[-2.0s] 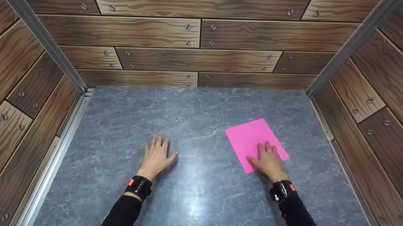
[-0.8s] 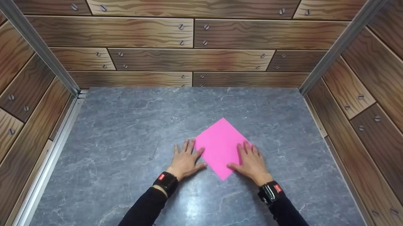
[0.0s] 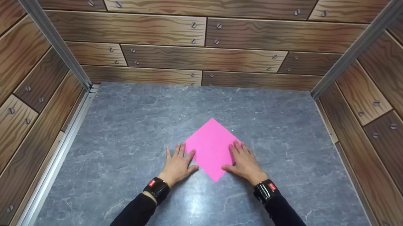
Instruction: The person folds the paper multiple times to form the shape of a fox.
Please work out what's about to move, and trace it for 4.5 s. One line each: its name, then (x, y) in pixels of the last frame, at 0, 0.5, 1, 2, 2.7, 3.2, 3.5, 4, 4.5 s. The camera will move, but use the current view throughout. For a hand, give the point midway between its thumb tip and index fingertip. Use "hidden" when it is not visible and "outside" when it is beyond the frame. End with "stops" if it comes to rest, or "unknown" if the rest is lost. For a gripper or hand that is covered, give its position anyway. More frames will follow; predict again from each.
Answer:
left hand: (203, 160) (212, 160) (212, 160) (212, 160) (212, 160) (213, 160) (212, 159) (212, 156) (209, 155)
right hand: (232, 157) (232, 158) (230, 149) (217, 125) (218, 124) (223, 128) (223, 135) (223, 148) (221, 157)

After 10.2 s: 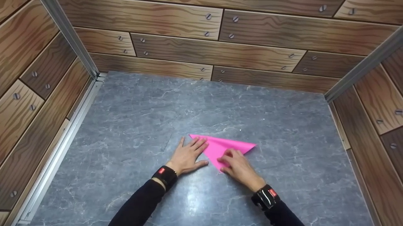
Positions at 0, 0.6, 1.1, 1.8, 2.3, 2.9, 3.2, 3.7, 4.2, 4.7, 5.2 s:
right hand: (224, 166) (224, 166) (224, 166) (224, 166) (224, 149) (213, 140) (212, 140) (217, 141) (227, 143) (241, 144) (257, 146)

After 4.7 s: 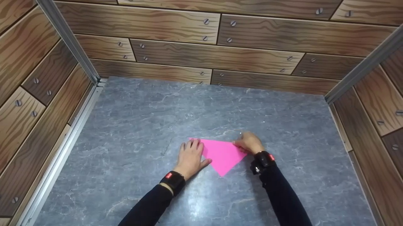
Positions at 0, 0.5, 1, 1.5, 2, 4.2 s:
left hand: (213, 154) (213, 153) (213, 154) (213, 152) (221, 153) (201, 148)
right hand: (242, 147) (257, 149) (264, 150) (238, 148) (237, 148) unknown

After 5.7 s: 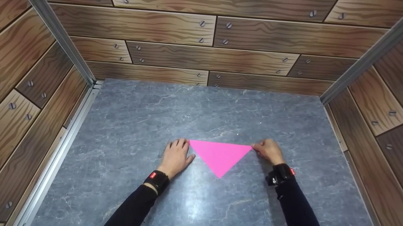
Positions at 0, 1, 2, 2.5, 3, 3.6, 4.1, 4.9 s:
left hand: (198, 150) (198, 149) (216, 141) (218, 147) (220, 147) (219, 149) (216, 149) (214, 149)
right hand: (260, 150) (231, 150) (233, 146) (230, 146) (225, 147) (231, 149) (237, 151) (249, 150)

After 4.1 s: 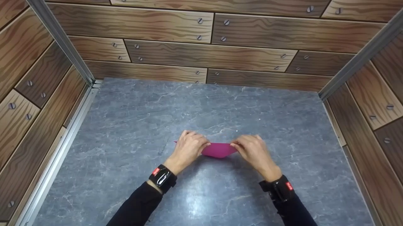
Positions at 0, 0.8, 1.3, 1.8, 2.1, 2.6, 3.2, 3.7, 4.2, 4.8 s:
left hand: (216, 146) (213, 145) (210, 143) (218, 143) (222, 142) (228, 143) (226, 146) (226, 147) (224, 146) (218, 146)
right hand: (236, 147) (248, 146) (258, 143) (241, 138) (233, 142) (231, 144) (233, 146) (233, 147) stops

